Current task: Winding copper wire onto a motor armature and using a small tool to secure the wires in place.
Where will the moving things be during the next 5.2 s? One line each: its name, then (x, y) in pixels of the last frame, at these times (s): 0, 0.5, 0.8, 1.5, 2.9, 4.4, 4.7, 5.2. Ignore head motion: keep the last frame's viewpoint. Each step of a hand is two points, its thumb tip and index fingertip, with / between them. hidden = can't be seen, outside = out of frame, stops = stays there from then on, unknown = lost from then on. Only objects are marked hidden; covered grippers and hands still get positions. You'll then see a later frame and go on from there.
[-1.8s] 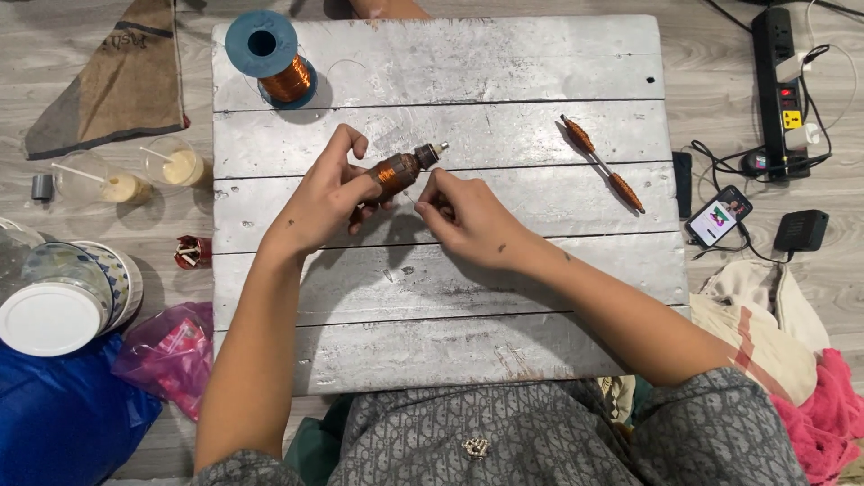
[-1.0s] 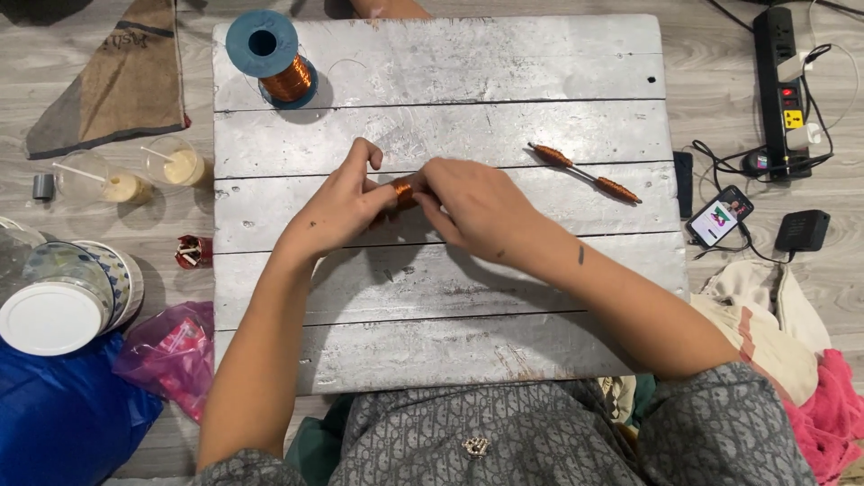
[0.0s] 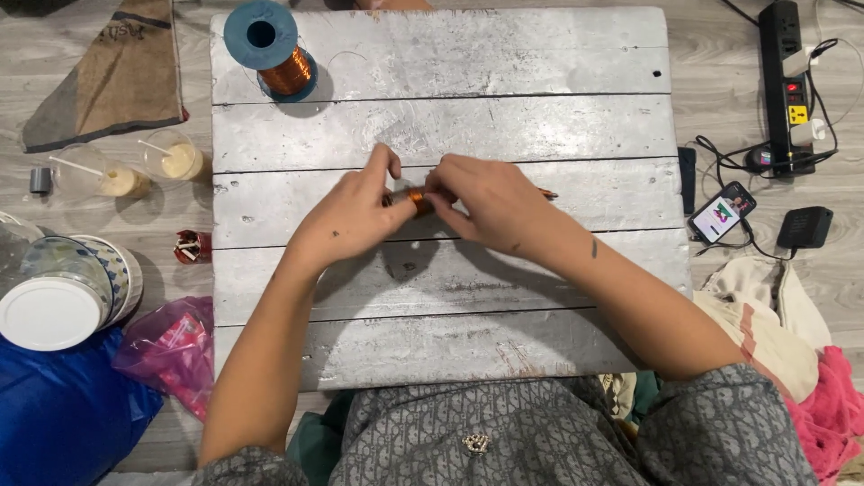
copper-wound motor armature: (416, 201) (404, 174) (410, 181) (424, 226) (430, 207) (417, 189) (434, 234) (408, 165)
thin rod wrapped with copper wire at both ends: (547, 194) (515, 197) (521, 205) (480, 142) (447, 180) (463, 237) (471, 253) (502, 278)
left hand: (409, 206)/(395, 179) (393, 196)/(411, 168) (387, 195)/(389, 154) (416, 237)/(405, 207) (417, 215)/(414, 191) (406, 202)/(392, 160) (416, 243)/(418, 203) (397, 179)/(380, 145)
right hand: (438, 197)/(439, 191) (431, 203)/(428, 199) (431, 201)/(432, 201) (444, 189)/(450, 189) (456, 195)/(458, 192) (447, 201)/(446, 205) (455, 179)/(457, 178) (446, 200)/(446, 198)

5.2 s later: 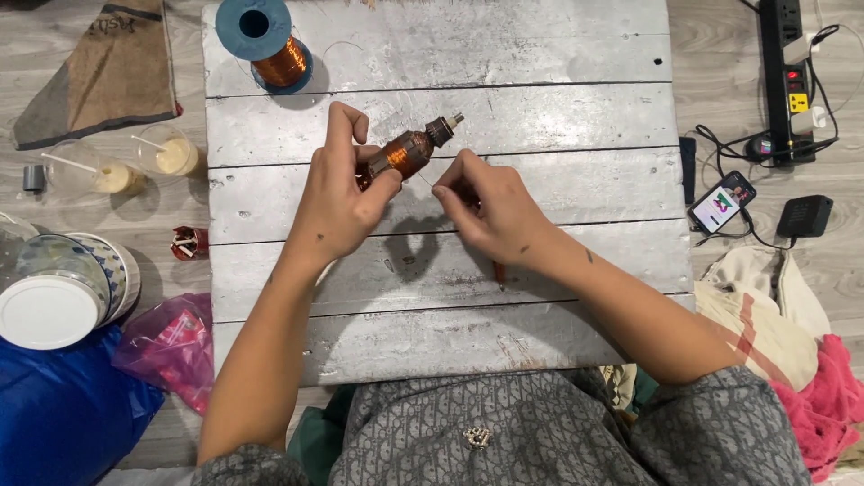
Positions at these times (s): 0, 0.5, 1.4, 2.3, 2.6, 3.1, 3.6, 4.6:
copper-wound motor armature: (401, 157) (429, 214) (426, 212) (431, 221) (412, 176) (422, 188) (419, 181) (406, 169)
thin rod wrapped with copper wire at both ends: (499, 270) (514, 213) hidden (533, 143) (489, 101) (503, 117) (457, 99) (447, 99)
left hand: (391, 172)/(372, 137) (417, 223)/(407, 187) (414, 220)/(405, 182) (420, 229)/(415, 188) (397, 187)/(390, 152) (409, 204)/(397, 160) (401, 189)/(397, 156) (423, 178)/(406, 167)
right hand: (441, 192)/(441, 190) (451, 152)/(460, 148) (447, 150)/(445, 149) (445, 158)/(443, 158) (441, 181)/(442, 177) (444, 192)/(437, 196) (440, 166)/(437, 159) (442, 182)/(442, 178)

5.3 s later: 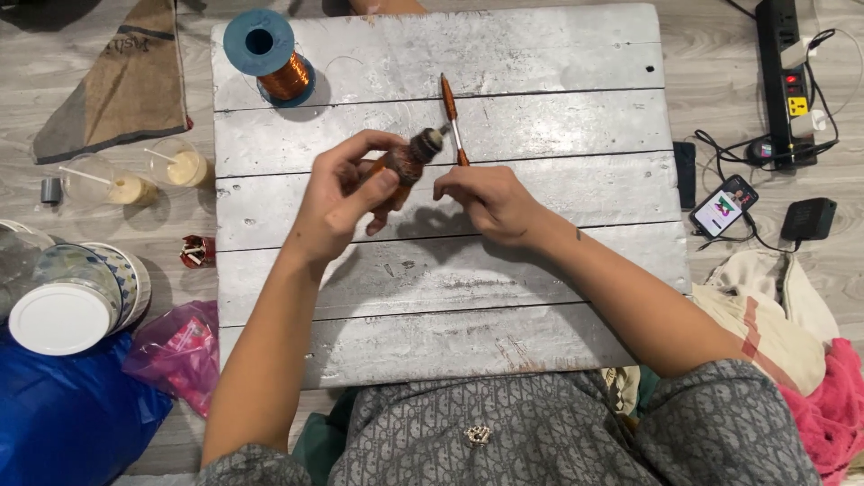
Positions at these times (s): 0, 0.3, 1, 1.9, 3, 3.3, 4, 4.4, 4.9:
copper-wound motor armature: (400, 169) (324, 140) (252, 115) (232, 110) (126, 108) (102, 115) (187, 103) (369, 137) (403, 166)
thin rod wrapped with copper wire at both ends: (456, 135) (455, 156) (473, 160) (530, 120) (569, 96) (591, 75) (589, 88) (599, 100) (599, 100)
left hand: (396, 170)/(412, 148) (305, 121)/(354, 118) (211, 91)/(270, 87) (196, 87)/(241, 79) (86, 105)/(124, 76) (61, 114)/(97, 89) (158, 83)/(197, 75) (370, 132)/(386, 140) (403, 169)/(419, 165)
right hand: (454, 184)/(437, 187) (459, 175)/(442, 178) (477, 161)/(471, 154) (513, 122)/(523, 110) (555, 96)/(561, 91) (594, 77)/(589, 64) (584, 93)/(597, 83) (424, 193)/(424, 163) (439, 194)/(437, 193)

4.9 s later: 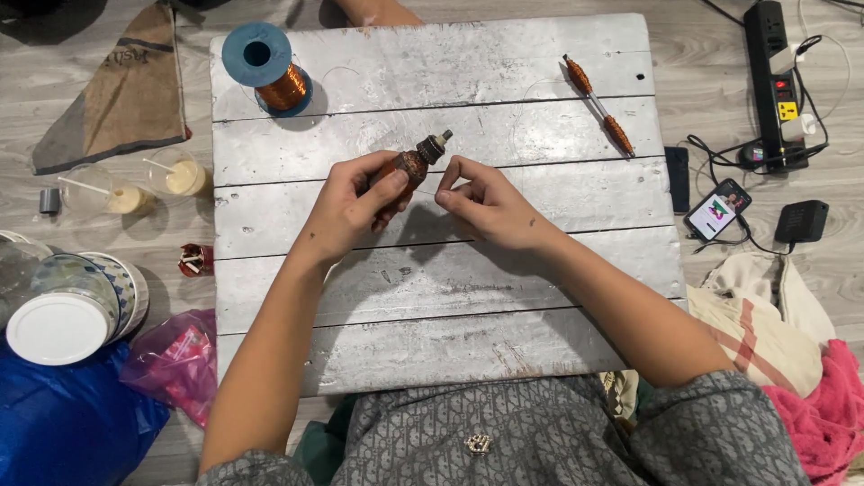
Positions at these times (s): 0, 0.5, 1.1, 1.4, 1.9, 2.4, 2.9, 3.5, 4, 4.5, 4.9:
copper-wound motor armature: (404, 173) (436, 240) (404, 193) (436, 242) (420, 209) (420, 199) (411, 207) (432, 215) (422, 193) (417, 194) (437, 250)
thin rod wrapped with copper wire at both ends: (598, 107) (598, 107) (598, 107) (598, 107) (598, 107) (598, 107) (586, 126) (574, 137) (567, 145) (558, 162) (534, 176)
left hand: (404, 175)/(419, 171) (422, 249)/(422, 211) (395, 197)/(381, 159) (423, 238)/(424, 208) (418, 207)/(410, 182) (410, 194)/(403, 171) (400, 205)/(399, 164) (425, 214)/(417, 190) (412, 194)/(403, 169) (403, 199)/(398, 162) (427, 249)/(436, 215)
right hand: (440, 200)/(438, 199) (452, 183)/(450, 185) (435, 219)/(433, 219) (455, 207)/(449, 206) (431, 212)/(435, 208) (426, 215)/(439, 216) (442, 211)/(453, 211) (444, 205)/(444, 202) (433, 212)/(438, 211) (447, 213)/(447, 212) (450, 213)/(451, 209)

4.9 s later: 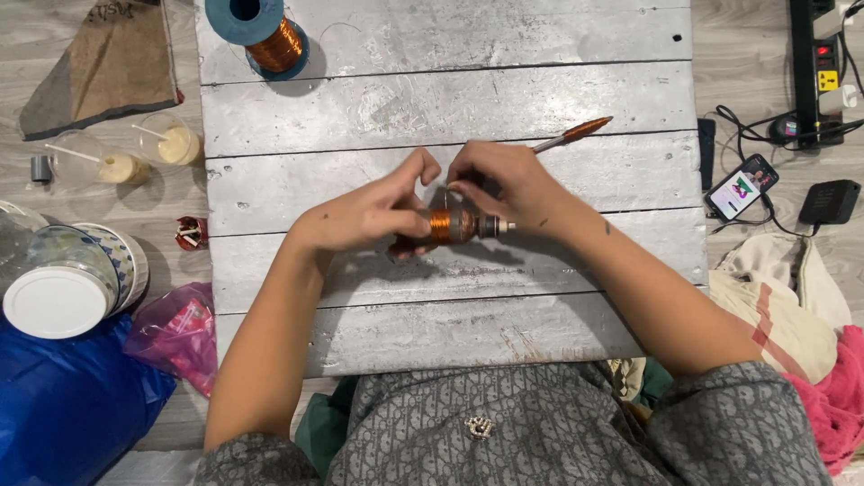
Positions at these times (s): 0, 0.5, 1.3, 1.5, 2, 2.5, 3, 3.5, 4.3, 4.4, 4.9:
copper-wound motor armature: (440, 225) (432, 182) (429, 162) (425, 157) (432, 175) (457, 224) (432, 170) (421, 155) (412, 145) (413, 145) (379, 129)
thin rod wrapped with copper wire at both ends: (549, 143) (518, 122) (514, 123) (514, 123) (503, 130) (474, 126) (426, 148) (449, 169) (451, 193) (452, 194) (478, 143)
left hand: (429, 225)/(440, 186) (426, 181)/(415, 156) (417, 164)/(412, 135) (412, 156)/(407, 126) (419, 172)/(425, 132) (448, 220)/(446, 189) (423, 171)/(422, 141) (416, 162)/(421, 135) (412, 153)/(428, 152) (414, 153)/(429, 155) (383, 129)/(404, 124)
right hand: (455, 183)/(456, 179) (450, 186)/(449, 183) (443, 182)/(448, 185) (446, 178)/(449, 182) (450, 180)/(459, 187) (469, 167)/(468, 165) (454, 192)/(456, 193) (454, 184)/(454, 182) (466, 151)/(430, 155) (448, 185)/(415, 180) (483, 139)/(489, 137)

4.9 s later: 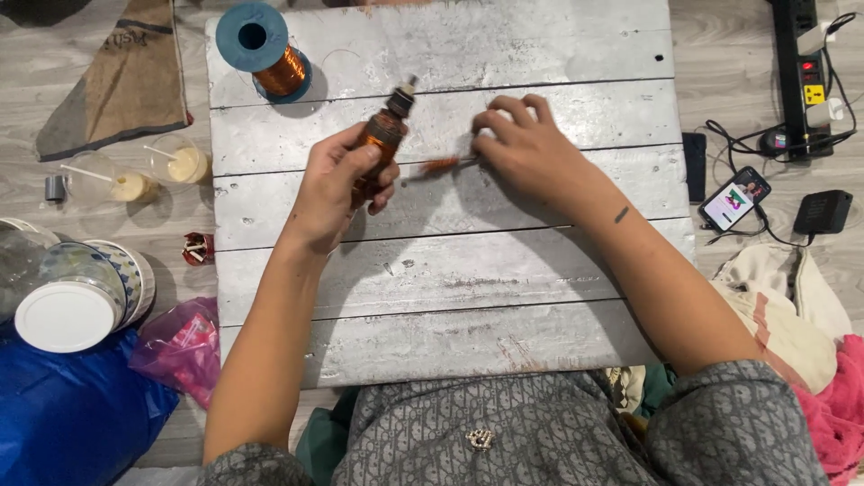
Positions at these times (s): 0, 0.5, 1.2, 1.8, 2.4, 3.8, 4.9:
copper-wound motor armature: (377, 146) (323, 120) (268, 108) (254, 107) (215, 102) (53, 111) (340, 117)
thin rod wrapped with copper wire at both ends: (471, 161) (537, 97) (531, 121) (532, 103) (550, 89) (628, 53) (635, 88)
left hand: (380, 145)/(400, 141) (320, 123)/(342, 98) (263, 109)/(279, 89) (246, 107)/(266, 80) (210, 101)/(226, 66) (24, 125)/(46, 79) (346, 128)/(356, 106)
right hand: (477, 157)/(482, 155) (550, 103)/(545, 93) (536, 124)/(549, 116) (535, 98)/(549, 92) (557, 85)/(571, 81) (632, 48)/(636, 53) (510, 141)/(503, 111)

